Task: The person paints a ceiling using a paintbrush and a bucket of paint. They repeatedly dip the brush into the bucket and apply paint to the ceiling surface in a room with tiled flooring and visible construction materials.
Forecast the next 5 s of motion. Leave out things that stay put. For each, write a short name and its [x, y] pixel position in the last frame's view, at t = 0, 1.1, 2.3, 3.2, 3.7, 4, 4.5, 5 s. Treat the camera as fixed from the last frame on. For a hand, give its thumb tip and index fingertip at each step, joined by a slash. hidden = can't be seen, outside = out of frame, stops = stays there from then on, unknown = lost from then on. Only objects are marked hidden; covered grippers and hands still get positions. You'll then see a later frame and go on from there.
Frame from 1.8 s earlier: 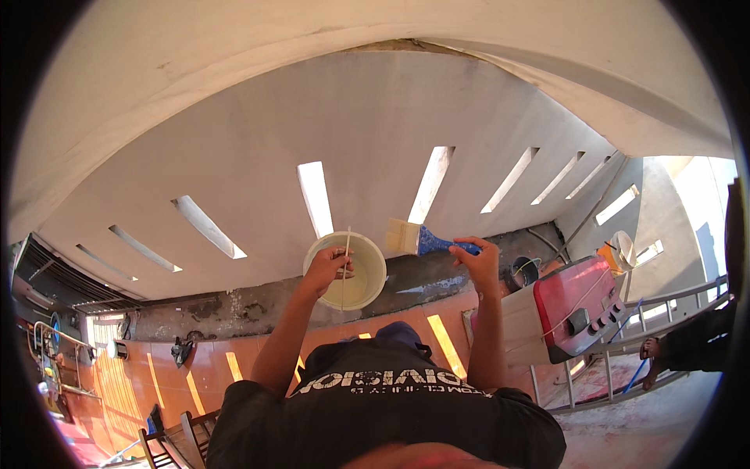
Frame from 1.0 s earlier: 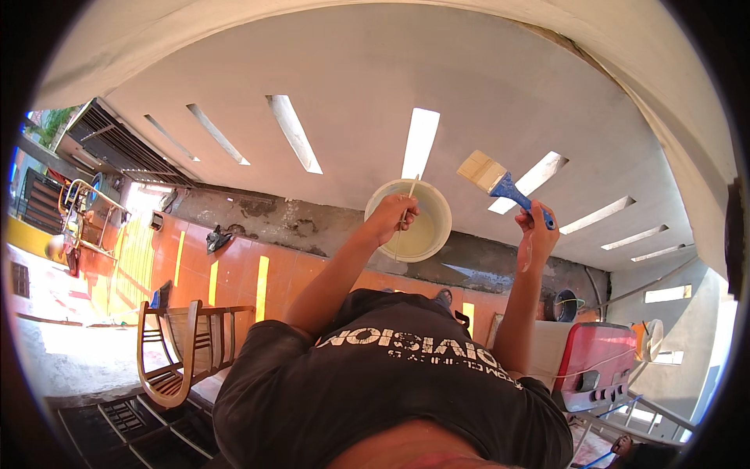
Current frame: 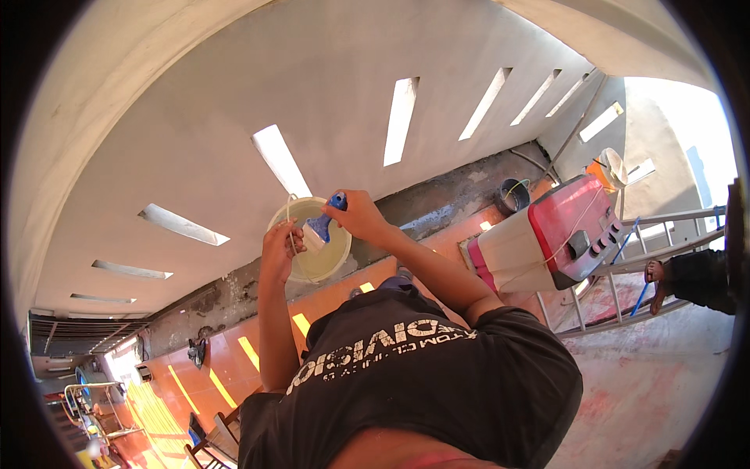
white paint bucket: [309, 242] [317, 239] [311, 237] [321, 219] [324, 222] [324, 218] [316, 214] [305, 212]
blue-handled paintbrush: [322, 224] [334, 240] [356, 239] [376, 122] [375, 26] [366, 135] [355, 63] [359, 60]
left hand: [289, 222]/[297, 220] [312, 209]/[321, 209] [303, 218]/[306, 222] [306, 211]/[311, 217] [308, 213]/[313, 217] [308, 213]/[313, 216] [304, 202]/[308, 208] [296, 200]/[300, 205]
right hand: [327, 208]/[333, 208] [331, 231]/[334, 227] [379, 240]/[378, 240] [381, 137]/[379, 138] [384, 46]/[375, 45] [369, 143]/[365, 146] [363, 83]/[356, 88] [368, 77]/[361, 76]

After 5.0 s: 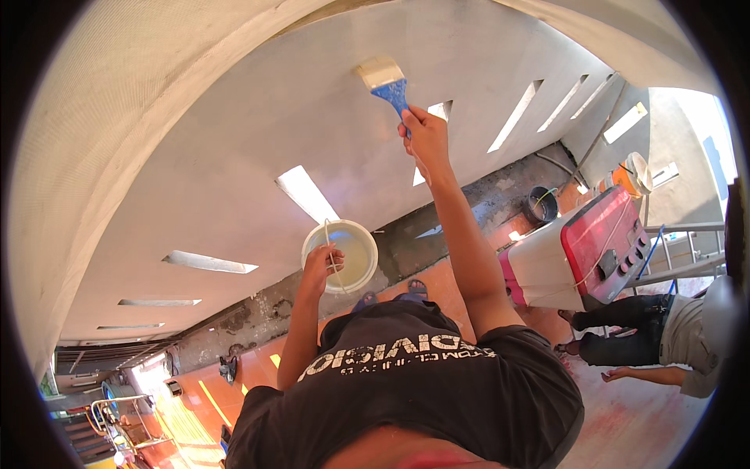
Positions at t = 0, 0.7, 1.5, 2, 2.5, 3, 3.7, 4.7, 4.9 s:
white paint bucket: [341, 256] [336, 257] [328, 259] [333, 260] [356, 256] [374, 260] [375, 258] [362, 264] [353, 264]
blue-handled paintbrush: [391, 93] [384, 106] [369, 72] [398, 55] [420, 97] [423, 159] [416, 122] [392, 163] [407, 169]
left hand: [331, 245]/[335, 248] [323, 243]/[328, 248] [319, 247]/[323, 252] [324, 249]/[329, 253] [342, 246]/[348, 250] [362, 251]/[366, 255] [362, 250]/[367, 255] [347, 257]/[351, 261] [340, 255]/[345, 258]
right hand: [404, 115]/[395, 111] [397, 124]/[389, 126] [390, 93]/[381, 89] [410, 88]/[402, 81] [434, 111]/[426, 112] [428, 161]/[424, 164] [422, 142]/[417, 144] [400, 176]/[398, 179] [414, 178]/[410, 180]

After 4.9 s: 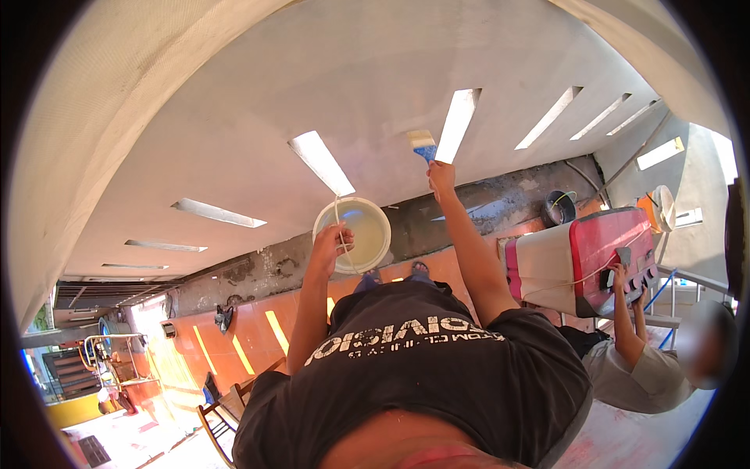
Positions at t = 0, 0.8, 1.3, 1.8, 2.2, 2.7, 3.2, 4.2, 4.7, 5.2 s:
white paint bucket: [353, 234] [340, 221] [339, 211] [338, 217] [337, 218] [337, 215] [345, 210] [372, 204] [380, 214] [379, 213]
blue-handled paintbrush: [425, 150] [429, 169] [366, 205] [352, 208] [353, 221] [353, 219] [363, 206] [457, 133] [463, 128] [463, 33]
left hand: [341, 224]/[345, 228] [330, 208]/[336, 213] [331, 194]/[339, 193] [334, 194]/[342, 191] [336, 195]/[343, 193] [336, 193]/[342, 190] [339, 187]/[346, 186] [352, 193]/[356, 194] [359, 204]/[364, 204] [359, 202]/[365, 202]
right hand: [431, 160]/[427, 161] [443, 185]/[440, 186] [373, 198]/[382, 192] [351, 206]/[357, 202] [351, 209]/[358, 206] [349, 209]/[359, 205] [362, 198]/[369, 193] [476, 154]/[471, 148] [471, 140]/[464, 140] [476, 66]/[465, 63]

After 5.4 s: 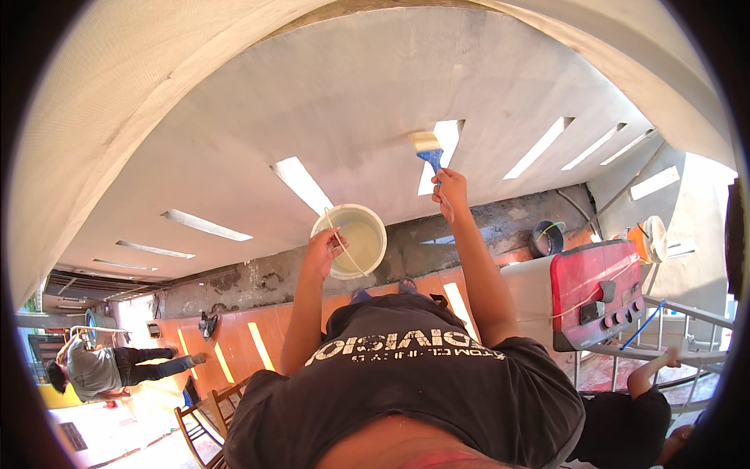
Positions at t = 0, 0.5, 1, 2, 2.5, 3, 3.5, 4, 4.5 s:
white paint bucket: [349, 242] [331, 248] [310, 251] [324, 245] [346, 240] [357, 244] [362, 245] [364, 253] [367, 252]
blue-handled paintbrush: [430, 155] [433, 62] [428, 105] [472, 74] [478, 89] [455, 138] [488, 44] [474, 130] [472, 134]
left hand: [332, 229]/[339, 230] [319, 232]/[325, 235] [299, 235]/[307, 238] [310, 230]/[317, 233] [329, 230]/[334, 233] [340, 235]/[346, 237] [344, 234]/[350, 237] [344, 244]/[350, 247] [349, 239]/[352, 239]
right hand: [438, 162]/[430, 161] [444, 95]/[435, 88] [439, 124]/[434, 125] [483, 107]/[480, 96] [489, 114]/[484, 102] [462, 156]/[458, 148] [502, 80]/[493, 66] [483, 142]/[477, 136] [478, 155]/[473, 148]

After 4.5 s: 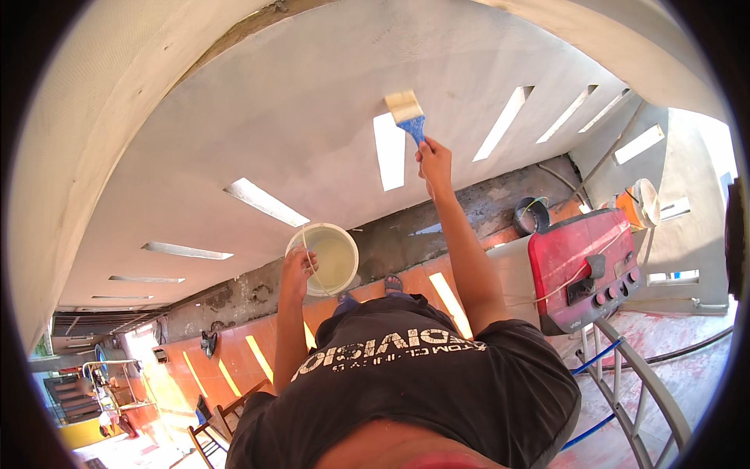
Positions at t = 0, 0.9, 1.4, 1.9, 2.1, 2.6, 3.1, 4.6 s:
white paint bucket: [323, 259] [343, 253] [369, 235] [401, 230] [395, 230] [381, 232] [389, 236] [360, 261]
blue-handled paintbrush: [411, 123] [364, 197] [378, 187] [390, 189] [393, 188] [372, 190] [376, 192] [366, 206]
beige hanging tarp: [639, 53] [639, 53] [639, 53] [639, 53] [637, 19] hidden outside outside
left hand: [304, 249]/[308, 249] [344, 237]/[346, 239] [369, 220]/[371, 229] [382, 219]/[388, 224] [384, 218]/[389, 223] [370, 222]/[377, 227] [374, 225]/[381, 229] [357, 246]/[366, 247]
right hand: [420, 144]/[416, 138] [351, 222]/[355, 217] [371, 212]/[374, 208] [601, 72]/[563, 51] [633, 12]/outside unknown

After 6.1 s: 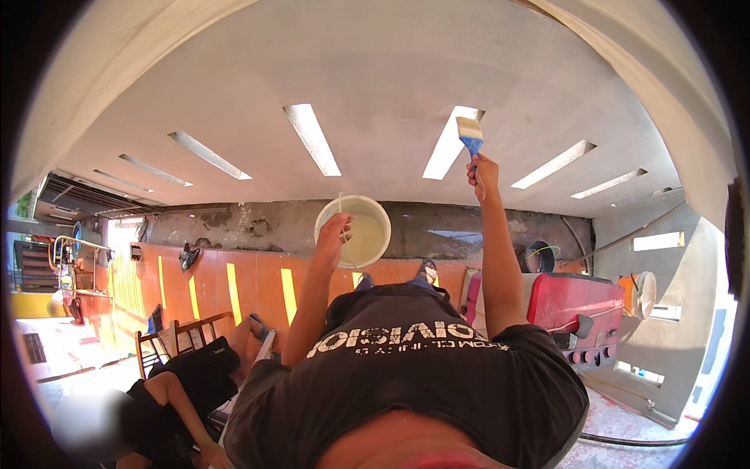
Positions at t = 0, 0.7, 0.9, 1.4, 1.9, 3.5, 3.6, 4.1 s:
white paint bucket: [354, 231] [320, 250] [315, 254] [315, 258] [326, 255] [335, 232] stops
blue-handled paintbrush: [472, 143] [438, 133] [425, 165] [474, 67] [435, 197] [411, 191] [410, 189] [441, 151]
left hand: [341, 217]/[351, 217] [310, 237]/[319, 236] [303, 240]/[312, 240] [300, 242]/[309, 239] [308, 239]/[316, 234] [336, 237]/[339, 236] [336, 237]/[339, 235] [339, 230]/[342, 231]
right hand: [472, 154]/[468, 150] [436, 149]/[432, 147] [426, 169]/[424, 171] [468, 96]/[468, 86] [439, 209]/[438, 209] [424, 201]/[426, 194] [426, 198]/[428, 191] [446, 171]/[455, 167]

